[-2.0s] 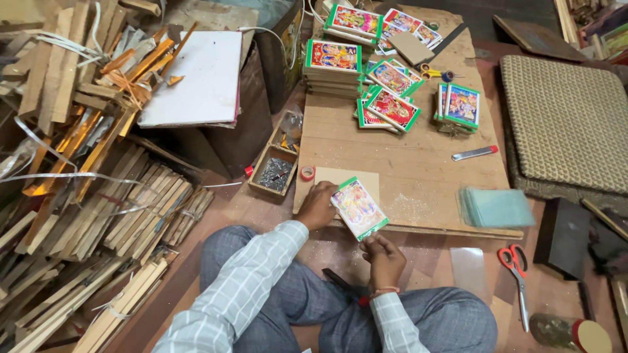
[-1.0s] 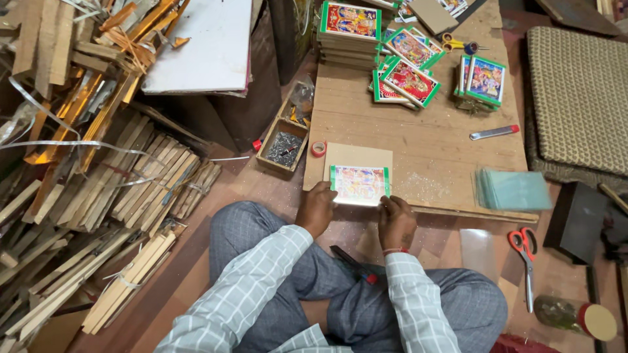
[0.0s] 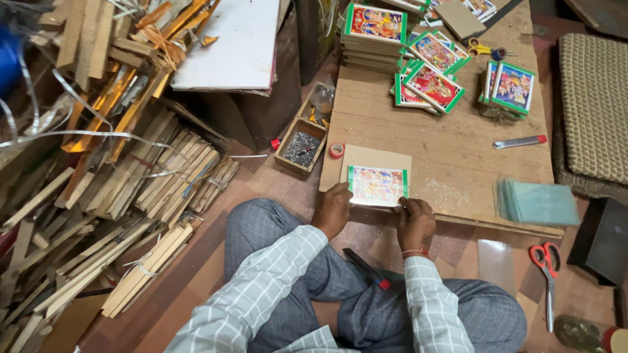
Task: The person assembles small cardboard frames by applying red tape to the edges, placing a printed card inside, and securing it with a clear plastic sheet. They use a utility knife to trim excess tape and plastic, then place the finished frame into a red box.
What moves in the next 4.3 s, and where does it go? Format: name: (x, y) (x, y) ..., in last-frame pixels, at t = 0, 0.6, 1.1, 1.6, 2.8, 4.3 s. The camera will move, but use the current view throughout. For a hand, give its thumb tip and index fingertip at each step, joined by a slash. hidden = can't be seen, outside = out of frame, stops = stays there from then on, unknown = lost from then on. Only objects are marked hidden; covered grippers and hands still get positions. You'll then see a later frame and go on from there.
red tape roll: (337, 150) (338, 151) (377, 219) (376, 228) hidden hidden
left hand: (347, 203)/(349, 199) (333, 161)/(340, 150) (367, 224)/(368, 218) (366, 232)/(368, 226) (349, 212)/(344, 208) (350, 211)/(344, 211)
right hand: (398, 207)/(403, 199) (401, 210)/(406, 198) (404, 227)/(398, 215) (389, 228)/(385, 226) (407, 218)/(407, 219) (408, 213)/(408, 216)

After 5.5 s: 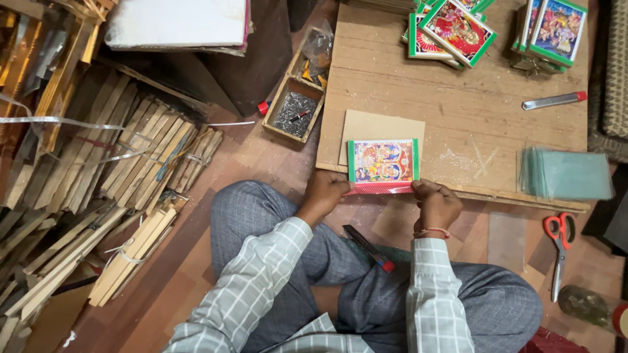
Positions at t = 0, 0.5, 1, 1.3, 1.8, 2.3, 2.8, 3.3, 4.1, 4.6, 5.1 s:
small green-bordered picture frame: (383, 163) (383, 163) (382, 164) (382, 163) (384, 166) (388, 170) (399, 175) (383, 147) (392, 151) (388, 142) (379, 133)
red tape roll: hidden hidden hidden hidden hidden hidden (425, 214) (427, 194) (431, 166) (433, 162) (435, 158)
left hand: (351, 184)/(351, 189) (353, 183)/(352, 187) (357, 182)/(355, 185) (358, 183)/(357, 187) (358, 185)/(357, 192) (366, 192)/(365, 199) (405, 156)/(400, 123) (382, 130)/(378, 128) (378, 123)/(372, 129) (372, 110)/(367, 116) (372, 107)/(366, 114)
right hand: (421, 187)/(421, 180) (423, 183)/(430, 178) (387, 206)/(378, 181) (414, 201)/(410, 178) (391, 192)/(395, 189) (380, 183)/(379, 181) (417, 191)/(418, 186) (413, 149)/(420, 155) (426, 147)/(427, 146) (419, 132)/(420, 130) (383, 147)/(388, 121)

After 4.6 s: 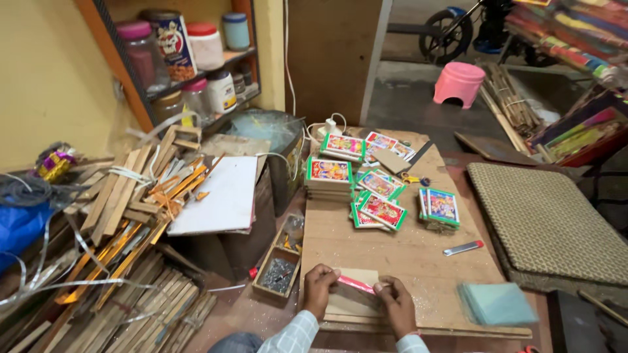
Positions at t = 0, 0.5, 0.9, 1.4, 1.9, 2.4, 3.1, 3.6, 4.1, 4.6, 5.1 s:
small green-bordered picture frame: (353, 293) (344, 286) (343, 285) (341, 287) (334, 285) (363, 302) (350, 295) (351, 291) (351, 291) (359, 314) (362, 314)
red tape roll: (392, 307) (392, 302) (392, 302) (392, 302) (392, 302) (384, 304) hidden hidden hidden outside outside
left hand: (338, 270)/(335, 276) (338, 268)/(334, 274) (336, 267)/(333, 269) (338, 282)/(346, 273) (326, 275)/(328, 269) (354, 293)/(365, 281) (372, 298)/(374, 294) (333, 279)/(334, 274) (333, 270)/(337, 262) outside outside
right hand: (378, 285)/(379, 283) (352, 300)/(351, 277) (357, 291)/(354, 276) (349, 285)/(344, 278) (351, 288)/(346, 284) (391, 303)/(389, 295) (378, 291)/(385, 283) (375, 286)/(379, 275) (371, 295)/(373, 296) (373, 331)/(371, 330) (377, 336)/(373, 333)

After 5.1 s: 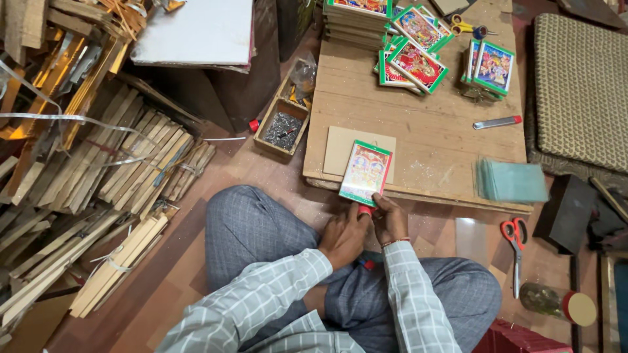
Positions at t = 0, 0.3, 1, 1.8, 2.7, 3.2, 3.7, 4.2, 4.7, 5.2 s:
small green-bordered picture frame: (366, 174) (366, 173) (365, 173) (364, 174) (362, 175) (362, 176) (363, 176) (371, 175) (364, 171) (356, 155)
red tape roll: (365, 211) (366, 214) hidden hidden hidden hidden hidden (360, 220) (382, 215) (384, 193)
left hand: (359, 234)/(363, 219) (363, 229)/(364, 220) (333, 200)/(324, 198) (339, 198)/(334, 198) (340, 198)/(336, 201) (342, 202)/(343, 203) (343, 204)/(343, 204) (349, 166)/(344, 145) (345, 158)/(339, 144) (356, 145)/(352, 143)
right hand: (377, 194)/(374, 191) (377, 193)/(372, 191) (376, 193)/(374, 191) (376, 210)/(379, 205) (378, 208)/(383, 199) (348, 201)/(384, 196) (377, 197)/(375, 196) (370, 200)/(373, 196) (386, 188)/(387, 179) (372, 159)/(374, 159)

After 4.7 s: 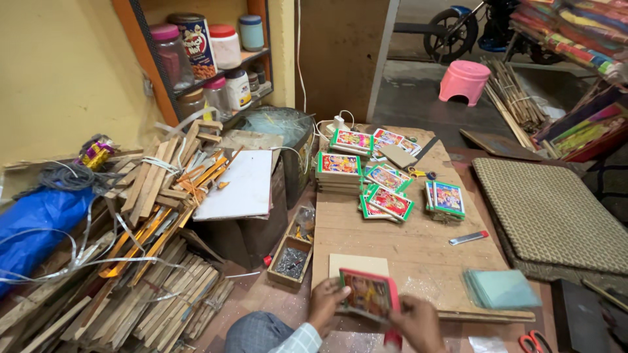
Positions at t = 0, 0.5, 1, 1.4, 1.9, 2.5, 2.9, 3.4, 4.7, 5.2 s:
small green-bordered picture frame: (368, 296) (356, 280) (362, 284) (365, 283) (361, 280) (362, 282) (371, 276) (367, 300) (372, 304) (376, 306)
red tape roll: (392, 340) (389, 315) (386, 292) (387, 293) hidden hidden hidden (384, 339) (386, 345) (387, 348)
left hand: (348, 285)/(342, 273) (355, 272)/(352, 270) (350, 273)/(350, 272) (354, 269)/(354, 273) (352, 260)/(352, 262) (354, 278)/(350, 271) (360, 274)/(347, 253) outside/(381, 337) outside/(386, 349) outside/(385, 349)
right hand: (390, 310)/(390, 302) (371, 282)/(372, 282) (376, 277)/(381, 279) (377, 270)/(381, 272) (375, 277)/(369, 272) (382, 286)/(377, 276) (394, 282)/(395, 274) (389, 312)/(381, 310) (394, 319)/(393, 318) (399, 323)/(398, 320)

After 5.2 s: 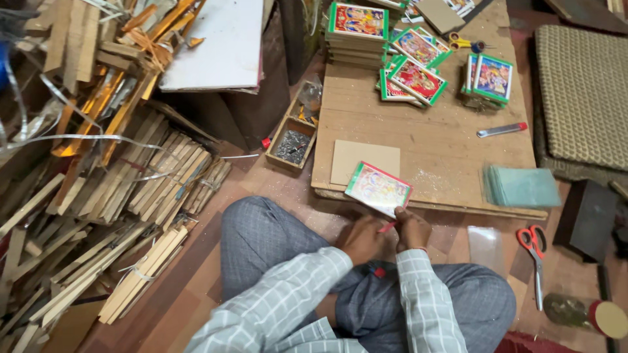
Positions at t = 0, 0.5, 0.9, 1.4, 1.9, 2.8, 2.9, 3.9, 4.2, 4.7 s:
small green-bordered picture frame: (378, 190) (368, 188) (367, 184) (369, 187) (370, 189) (368, 191) (369, 192) (374, 193) (379, 193) (375, 170)
left hand: (381, 235)/(381, 229) (336, 203)/(323, 203) (335, 200)/(331, 191) (339, 202)/(336, 199) (341, 200)/(337, 203) (339, 205)/(334, 205) (340, 206)/(335, 206) (345, 209)/(343, 211) (352, 213)/(351, 216) (356, 167)/(354, 150)
right hand: (399, 207)/(399, 204) (392, 202)/(392, 202) (392, 217)/(399, 205) (398, 211)/(401, 208) (397, 212)/(401, 208) (400, 211)/(402, 203) (401, 210)/(404, 202) (406, 202)/(409, 201) (364, 208)/(366, 210) (386, 182)/(392, 177)

